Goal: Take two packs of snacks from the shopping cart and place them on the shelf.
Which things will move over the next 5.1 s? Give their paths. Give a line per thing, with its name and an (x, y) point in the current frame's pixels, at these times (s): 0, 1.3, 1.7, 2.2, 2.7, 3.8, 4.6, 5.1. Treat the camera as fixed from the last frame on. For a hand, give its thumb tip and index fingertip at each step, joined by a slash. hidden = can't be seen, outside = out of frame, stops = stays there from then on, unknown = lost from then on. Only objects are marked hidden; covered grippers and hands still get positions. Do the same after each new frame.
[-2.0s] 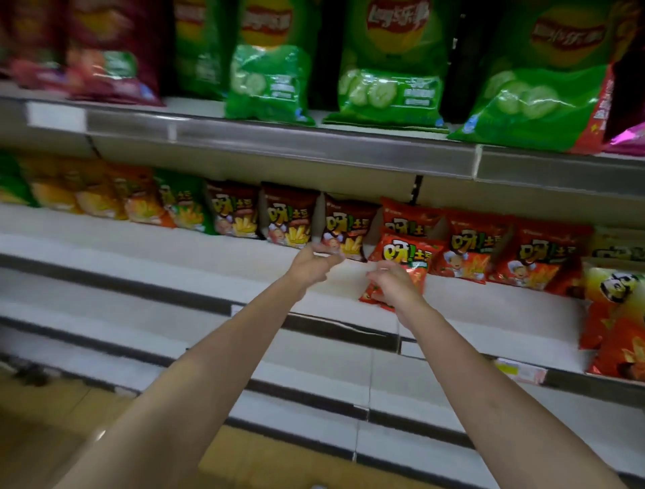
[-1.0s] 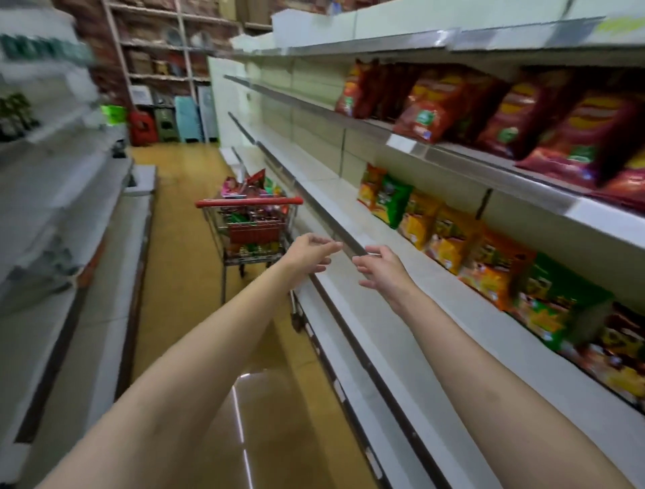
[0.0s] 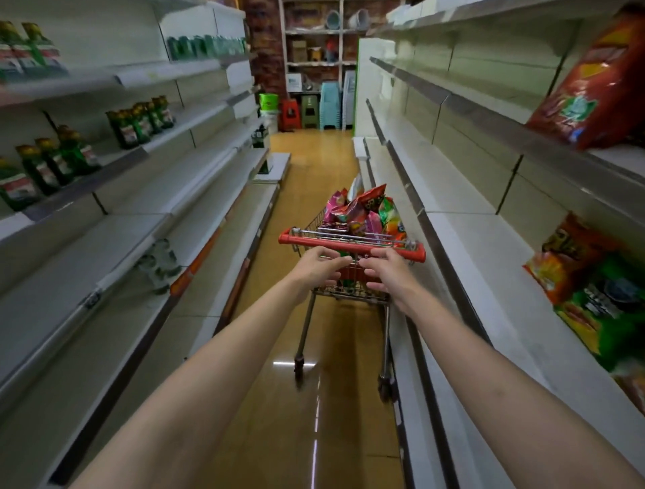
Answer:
pink Lay's chip bag: (374, 224) (374, 224) (373, 225) (367, 227) (369, 212) (356, 213) (352, 190) (343, 178)
white and orange potato stick bag: hidden (389, 211) (389, 211) (389, 211) (389, 211) (390, 217) (368, 191) (350, 166)
left hand: (351, 257)/(341, 257) (345, 204)/(341, 209) (353, 208)/(349, 214) (355, 204)/(351, 210) (350, 188)/(348, 190) (361, 193)/(359, 201) (342, 160)/(350, 181) (332, 153)/(337, 167)
right hand: (359, 259)/(368, 249) (358, 206)/(365, 207) (361, 220)/(371, 215) (366, 214)/(369, 220) (384, 192)/(381, 194) (380, 219)/(400, 222) (380, 178)/(379, 181) (348, 161)/(362, 167)

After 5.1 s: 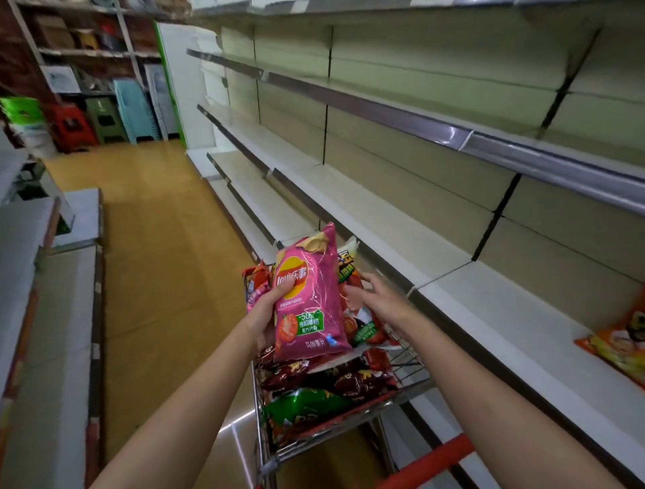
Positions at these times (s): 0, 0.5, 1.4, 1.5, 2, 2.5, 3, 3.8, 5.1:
pink Lay's chip bag: (306, 296) (336, 297) (527, 373) (578, 409) outside hidden hidden hidden hidden
white and orange potato stick bag: (358, 302) (413, 309) outside outside hidden hidden hidden hidden hidden
left hand: (305, 281)/(309, 295) (345, 289)/(342, 290) (554, 363)/(518, 341) (610, 398)/(560, 366) outside unknown
right hand: (341, 286)/(351, 276) (405, 303)/(428, 291) outside outside unknown

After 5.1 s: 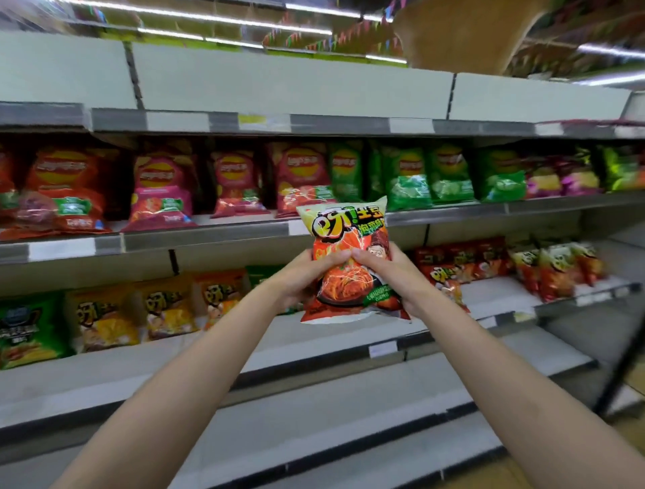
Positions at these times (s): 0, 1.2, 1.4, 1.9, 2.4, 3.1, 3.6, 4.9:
white and orange potato stick bag: (350, 261) (556, 272) (578, 280) (639, 277) (643, 277) (580, 262) (596, 263) hidden
left hand: (357, 255)/(351, 251) (559, 267)/(553, 260) (589, 277)/(573, 278) outside/(627, 275) outside/(614, 269) (590, 263)/(567, 264) (597, 265)/(584, 269) (627, 365)/(611, 371)
right hand: (347, 250)/(359, 240) (561, 260)/(564, 266) (584, 272)/(587, 273) outside outside (597, 267)/(593, 271) (612, 266)/(603, 266) (615, 323)/(607, 321)

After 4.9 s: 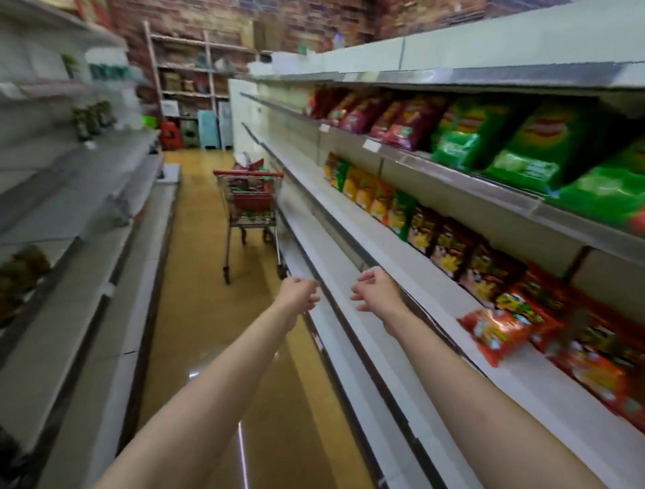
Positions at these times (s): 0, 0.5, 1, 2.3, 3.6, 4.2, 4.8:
red-orange Lay's chip bag: hidden hidden hidden (247, 173) (247, 173) (247, 173) (252, 159)
left hand: (315, 283)/(316, 285) (228, 242)/(231, 241) (225, 196)/(226, 196) (228, 155)/(229, 158) (247, 158)/(246, 159) (240, 163)/(240, 164) (242, 152)/(241, 156)
right hand: (357, 284)/(358, 279) (259, 234)/(260, 229) (246, 193)/(246, 191) (243, 154)/(245, 154) (253, 158)/(255, 159) (248, 170)/(250, 170) (260, 152)/(259, 153)

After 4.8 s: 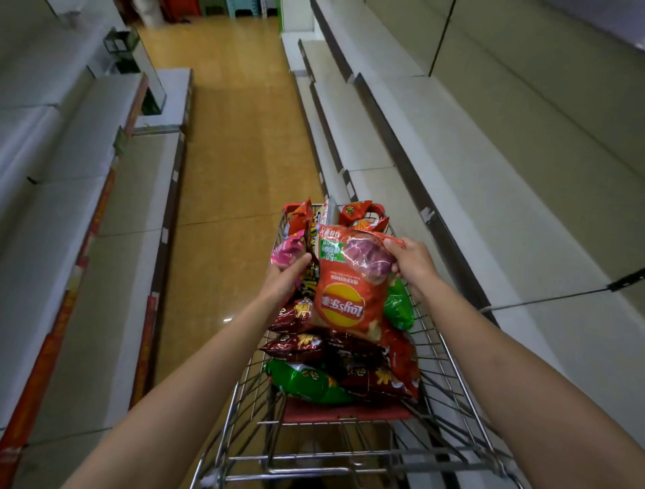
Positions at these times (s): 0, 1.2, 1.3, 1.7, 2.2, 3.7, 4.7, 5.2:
red-orange Lay's chip bag: (352, 280) (309, 255) (307, 259) (299, 277) (313, 280) (460, 426) outside hidden
green Lay's chip bag: (398, 303) (398, 303) (382, 279) (385, 283) (387, 286) (601, 419) outside hidden
left hand: (312, 257)/(304, 267) (301, 237)/(253, 247) (304, 240)/(260, 250) (295, 268)/(296, 274) (313, 272)/(313, 282) outside/(452, 423) unknown
right hand: (387, 241)/(382, 242) (348, 301)/(352, 287) (357, 300)/(373, 285) (361, 306)/(396, 278) (386, 295)/(407, 283) outside/(631, 423) unknown

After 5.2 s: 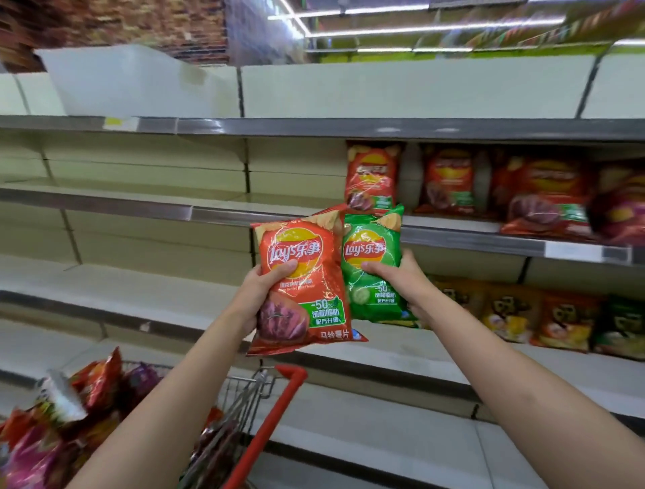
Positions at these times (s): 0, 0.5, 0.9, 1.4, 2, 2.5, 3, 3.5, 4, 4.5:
red-orange Lay's chip bag: (301, 282) (399, 273) (443, 241) (439, 196) (452, 198) (446, 195) (446, 195) hidden hidden hidden
green Lay's chip bag: (375, 266) (471, 261) (516, 229) (539, 200) (528, 199) (621, 224) outside outside outside outside
left hand: (298, 268)/(294, 267) (416, 256)/(393, 255) (472, 219)/(432, 218) (451, 170)/(420, 181) (466, 170)/(444, 166) outside/(620, 213) outside outside outside outside
right hand: (359, 266)/(382, 253) (459, 257)/(474, 248) (513, 221)/(526, 213) (543, 192)/(557, 188) (530, 190)/(541, 187) outside/(632, 208) outside outside outside outside

